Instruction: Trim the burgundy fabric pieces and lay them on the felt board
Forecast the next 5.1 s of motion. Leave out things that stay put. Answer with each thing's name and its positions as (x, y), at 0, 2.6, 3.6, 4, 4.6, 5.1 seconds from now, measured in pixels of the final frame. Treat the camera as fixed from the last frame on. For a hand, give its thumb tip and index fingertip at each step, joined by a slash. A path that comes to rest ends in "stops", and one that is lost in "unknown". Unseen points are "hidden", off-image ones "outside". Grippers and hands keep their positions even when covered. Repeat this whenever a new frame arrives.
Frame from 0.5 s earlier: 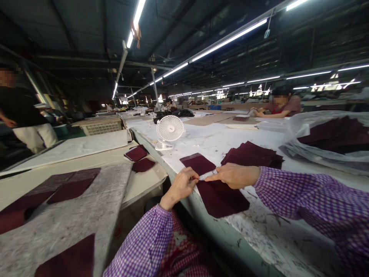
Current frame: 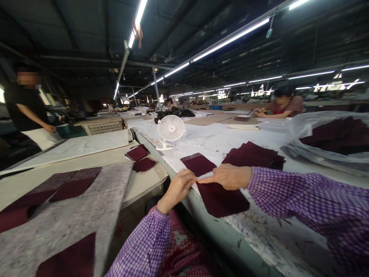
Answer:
burgundy fabric piece: (198, 164) hidden (227, 202) stops
right hand: (220, 180)/(200, 180) (209, 160)/(206, 166) (234, 175)/(228, 177) (231, 177)/(228, 180) (233, 175)/(229, 179) (232, 182)/(222, 184)

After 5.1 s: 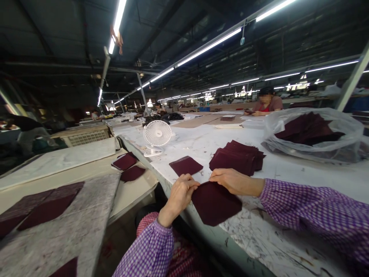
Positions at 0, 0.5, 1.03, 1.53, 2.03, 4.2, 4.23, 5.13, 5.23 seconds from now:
burgundy fabric piece: (216, 203) (216, 204) (216, 203) (217, 184) (229, 169) hidden hidden hidden hidden
burgundy fabric piece: (186, 165) (186, 165) (186, 165) (186, 165) (187, 163) (220, 198) (223, 198) (221, 204) (223, 202)
left hand: (196, 185)/(202, 186) (191, 186)/(195, 189) (181, 178)/(185, 176) (192, 174)/(192, 174) (194, 171)/(193, 171) unknown
right hand: (219, 182)/(210, 185) (215, 184)/(197, 186) (209, 183)/(192, 181) (218, 169)/(217, 170) (207, 165)/(202, 164) (211, 187)/(200, 175) (214, 187)/(199, 175) (220, 183)/(214, 176) (223, 178)/(217, 174)

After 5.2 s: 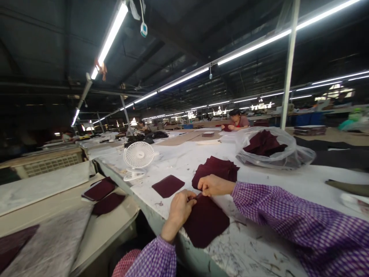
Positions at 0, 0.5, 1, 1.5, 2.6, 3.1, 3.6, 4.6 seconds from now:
burgundy fabric piece: (168, 185) (168, 185) (168, 185) (168, 185) (168, 185) (169, 184) (173, 185) (198, 216)
left hand: (193, 201)/(196, 199) (194, 201)/(198, 199) (193, 200)/(200, 202) (193, 200)/(199, 203) (174, 210)/(178, 212) (171, 196)/(171, 192) (168, 192)/(171, 194) (188, 199)/(193, 199)
right hand: (204, 194)/(199, 191) (206, 191)/(202, 194) (204, 194)/(205, 197) (204, 196)/(198, 200) (202, 203)/(181, 211) (199, 196)/(200, 195) unknown

